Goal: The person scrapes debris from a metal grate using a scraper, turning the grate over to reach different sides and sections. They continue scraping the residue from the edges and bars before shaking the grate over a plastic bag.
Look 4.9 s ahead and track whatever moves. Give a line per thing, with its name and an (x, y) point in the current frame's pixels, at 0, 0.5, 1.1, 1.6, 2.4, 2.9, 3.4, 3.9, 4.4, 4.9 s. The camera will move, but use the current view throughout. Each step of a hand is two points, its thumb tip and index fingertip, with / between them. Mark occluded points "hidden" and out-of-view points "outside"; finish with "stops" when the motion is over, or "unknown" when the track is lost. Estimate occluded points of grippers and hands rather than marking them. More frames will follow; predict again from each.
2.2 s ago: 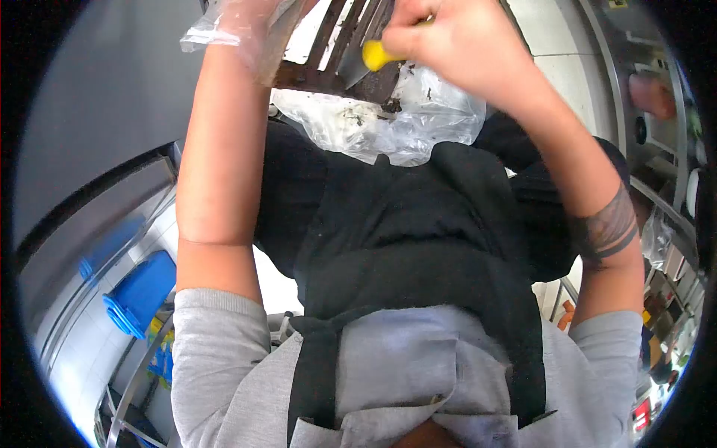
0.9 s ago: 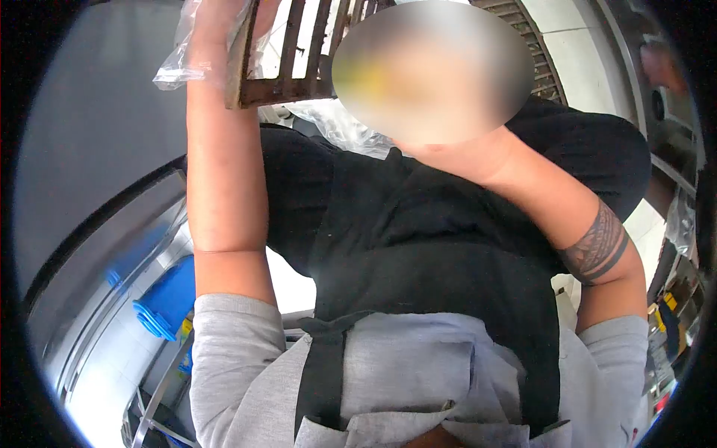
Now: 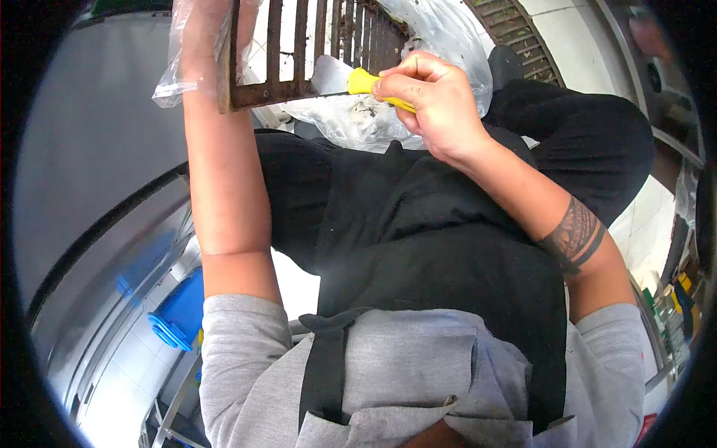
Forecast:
rusty metal drain grate: (318, 45) (318, 44) (311, 52) (307, 51) (312, 52) (307, 51) (310, 42) (319, 15) (318, 6) (297, 4)
yellow-handled scraper: (361, 82) (361, 87) (374, 102) (375, 81) (380, 100) (385, 94) (384, 77) (381, 78) (379, 77) (344, 5)
right hand: (378, 85)/(385, 83) (385, 86)/(392, 88) (401, 100)/(391, 109) (395, 87)/(385, 67) (399, 93)/(390, 111) (410, 95)/(386, 102) (411, 83)/(393, 62) (404, 85)/(388, 70) (397, 76)/(384, 73) (369, 6)/outside

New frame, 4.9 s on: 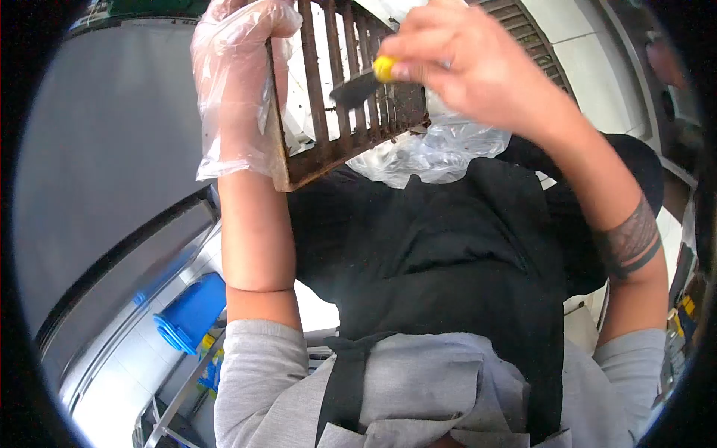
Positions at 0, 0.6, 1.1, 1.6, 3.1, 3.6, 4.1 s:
rusty metal drain grate: (342, 81) (329, 93) (349, 98) (382, 82) (386, 80) (382, 61) (394, 77)
yellow-handled scraper: (383, 69) (368, 110) (425, 89) (424, 100) (423, 110) (457, 75) (508, 53)
left hand: (293, 7)/outside (281, 15)/outside (297, 2)/outside outside (323, 6)/outside outside outside
right hand: (409, 74)/(399, 61) (390, 115)/(382, 104) (453, 97)/(441, 85) (443, 112)/(443, 99) (434, 116)/(427, 97) (479, 84)/(473, 70) (539, 63)/(533, 51)

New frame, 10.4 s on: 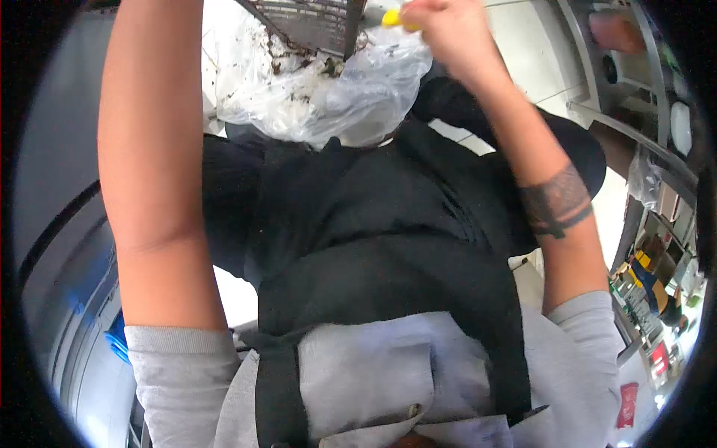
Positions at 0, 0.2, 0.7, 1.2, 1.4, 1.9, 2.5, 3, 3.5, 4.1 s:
rusty metal drain grate: hidden hidden (321, 31) (315, 44) (312, 40) (333, 3) outside outside outside outside
yellow-handled scraper: hidden hidden (374, 40) (381, 36) (369, 46) (384, 36) (364, 52) (362, 54) (360, 60) (376, 57)

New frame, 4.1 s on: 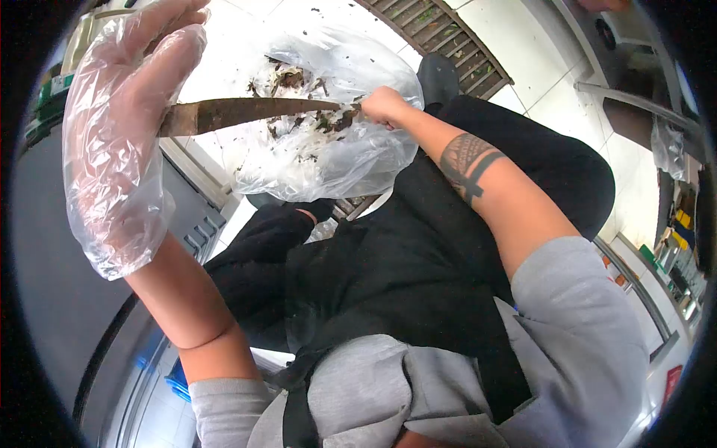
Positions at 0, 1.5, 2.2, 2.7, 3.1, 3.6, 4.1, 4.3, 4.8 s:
rusty metal drain grate: (241, 112) (219, 120) (267, 150) (295, 200) (238, 197) (225, 231) (235, 221) (236, 218) (237, 209)
yellow-handled scraper: (360, 108) (348, 109) (389, 111) (392, 184) (374, 220) (235, 281) (244, 268) (240, 302) (269, 221)
left hand: (201, 28)/outside (185, 46)/(188, 12) (154, 43)/(159, 11) (171, 122)/(174, 75) (159, 145)/(151, 114) (164, 172)/(156, 181) (172, 162)/(159, 170) (171, 158)/(157, 162) (167, 146)/(156, 147)
right hand: (366, 109)/(372, 118) (349, 114)/(359, 115) (395, 129)/(402, 116) (408, 200)/(393, 170) (421, 259)/(435, 199) (268, 310)/(295, 276) (293, 285)/(302, 260) (282, 327)/(284, 296) (293, 215)/(321, 196)

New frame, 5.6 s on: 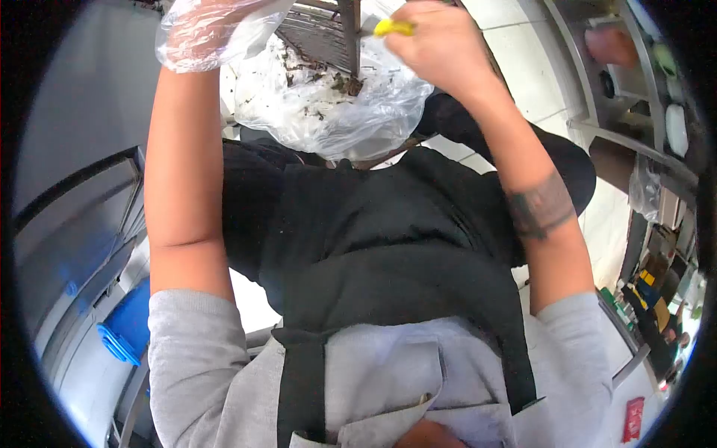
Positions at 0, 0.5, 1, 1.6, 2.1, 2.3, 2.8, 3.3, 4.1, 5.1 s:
rusty metal drain grate: (325, 29) (320, 50) (324, 29) (266, 58) (258, 61) (237, 51) (214, 55) (219, 51) (215, 40) (234, 4)
yellow-handled scraper: (385, 27) (379, 41) (368, 67) (460, 51) (444, 64) (436, 65) (410, 70) (410, 79) (326, 41) (304, 23)
left hand: outside outside outside (220, 33)/(217, 14) (178, 70)/(197, 28) (129, 40)/(186, 21) (115, 46)/(159, 29) (120, 35)/(150, 19) (151, 29)/(155, 9) outside
right hand: (391, 36)/(406, 31) (381, 54)/(387, 43) (370, 71)/(376, 66) (466, 56)/(472, 47) (464, 61)/(473, 52) (452, 65)/(459, 53) (436, 78)/(422, 53) (444, 90)/(429, 66) (364, 45)/(342, 25) (325, 32)/(315, 17)

